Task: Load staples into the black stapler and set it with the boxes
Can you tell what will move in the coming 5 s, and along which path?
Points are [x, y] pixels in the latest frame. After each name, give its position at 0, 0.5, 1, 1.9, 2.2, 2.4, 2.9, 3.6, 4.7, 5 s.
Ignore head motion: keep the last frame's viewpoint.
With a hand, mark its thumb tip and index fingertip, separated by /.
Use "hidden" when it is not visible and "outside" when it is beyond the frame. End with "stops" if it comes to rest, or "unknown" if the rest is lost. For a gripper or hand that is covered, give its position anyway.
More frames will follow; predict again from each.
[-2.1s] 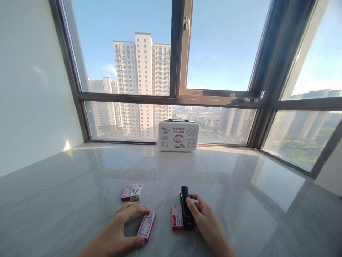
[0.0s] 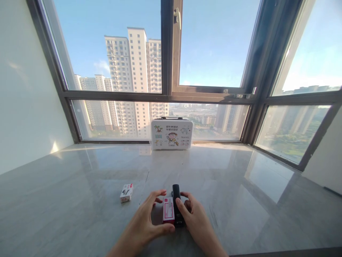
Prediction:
black stapler: [177, 205] [178, 206] [177, 205] [216, 194] [225, 195] stops
pink staple box: hidden hidden [167, 224] [212, 210] [220, 209] stops
pink staple box: hidden hidden [168, 220] [211, 205] [220, 205] stops
pink staple box: [168, 209] [169, 210] [168, 210] [210, 199] [219, 199] stops
small white printed box: [127, 193] [127, 193] [145, 190] [203, 185] [211, 186] stops
left hand: [170, 219]/[166, 196] [164, 204]/[162, 224] [145, 184]/[139, 202] [206, 183]/[201, 203] [209, 181]/[208, 200] [180, 181]/[179, 191] [155, 186]/[157, 180] [150, 172]/[146, 166] [149, 174]/[144, 168] [149, 185]/[146, 177]
right hand: [179, 198]/[179, 195] [172, 226]/[174, 211] [172, 229]/[172, 206] [218, 213]/[211, 203] [234, 211]/[227, 191] [246, 218]/[246, 218] [173, 200]/[176, 201] [174, 172]/[180, 165] [174, 172]/[180, 166] [172, 183]/[177, 174]

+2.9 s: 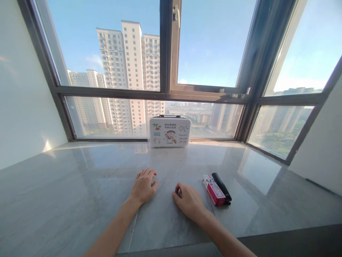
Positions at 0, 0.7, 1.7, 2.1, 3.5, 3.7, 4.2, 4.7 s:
black stapler: [222, 188] [222, 188] [222, 188] [222, 188] [177, 193] [182, 196] stops
pink staple box: [216, 191] [216, 191] [216, 191] [216, 191] [166, 196] [165, 195] [146, 187] [146, 190]
small white printed box: [208, 180] [208, 180] [208, 180] [208, 180] [169, 183] [169, 183] [171, 175] [171, 175]
left hand: [156, 181]/[158, 176] [151, 169]/[146, 163] [150, 170]/[145, 164] [150, 181]/[147, 173] [166, 195]/[159, 186] [170, 200]/[164, 192] [148, 188]/[143, 187] [159, 204]/[157, 196]
right hand: [175, 194]/[177, 195] [173, 168]/[179, 162] [174, 168]/[179, 162] [172, 179]/[176, 170] [177, 188]/[176, 189] [183, 191]/[184, 187] [183, 192]/[185, 190] [183, 192]/[184, 191]

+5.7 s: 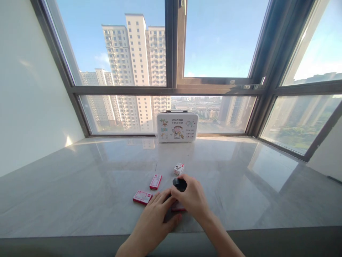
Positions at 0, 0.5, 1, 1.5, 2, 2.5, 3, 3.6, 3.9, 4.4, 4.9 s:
black stapler: [180, 187] [193, 189] [193, 189] [193, 189] [193, 189] [192, 189] [193, 188] [178, 186] [176, 187] [193, 187] [194, 189]
pink staple box: [178, 207] [180, 206] [188, 206] [182, 208] [178, 208] [187, 205] [186, 205] [186, 205] [187, 206] [157, 198] [149, 197]
left hand: [179, 217]/[182, 196] [174, 216]/[175, 202] [173, 217]/[172, 205] [174, 217]/[173, 206] [174, 216]/[173, 205] [175, 204]/[172, 216] [181, 203]/[178, 196] [181, 200]/[179, 193] [181, 201]/[181, 201] [159, 196]/[155, 195] [153, 196]/[150, 176]
right hand: [175, 185]/[176, 182] [210, 189]/[208, 197] [200, 196]/[202, 204] [177, 191]/[178, 193] [174, 207]/[174, 208] [192, 193]/[200, 211] [213, 179]/[210, 182] [171, 179]/[183, 178] [164, 190]/[174, 186] [186, 184]/[192, 183] [188, 185]/[192, 185]

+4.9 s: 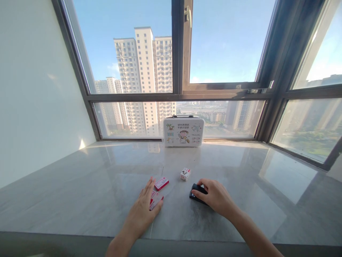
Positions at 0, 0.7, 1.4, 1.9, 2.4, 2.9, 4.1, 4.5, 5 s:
black stapler: [201, 195] [221, 208] [218, 205] [157, 200] [149, 200] stops
pink staple box: [156, 201] hidden hidden hidden hidden [139, 209] stops
pink staple box: [161, 184] hidden hidden hidden hidden [137, 189] stops
small white printed box: [185, 174] [184, 173] [185, 174] [150, 186] [143, 188] stops
left hand: [160, 201]/[157, 181] [187, 182]/[182, 171] [189, 184]/[190, 172] [152, 197]/[156, 185] [141, 196]/[147, 187] [147, 205]/[151, 198] [187, 197]/[184, 184] stops
right hand: [195, 191]/[199, 191] [213, 192]/[218, 204] [216, 186]/[215, 198] [160, 185]/[157, 194] [151, 185]/[149, 197] unknown

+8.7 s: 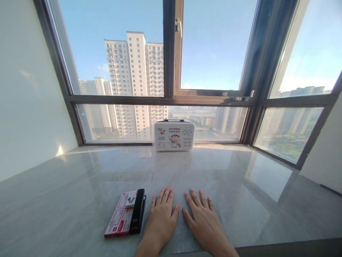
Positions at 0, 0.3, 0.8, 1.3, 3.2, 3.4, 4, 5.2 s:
black stapler: [137, 211] [137, 211] [137, 211] [137, 211] [137, 211] [137, 211] [177, 211] [189, 197]

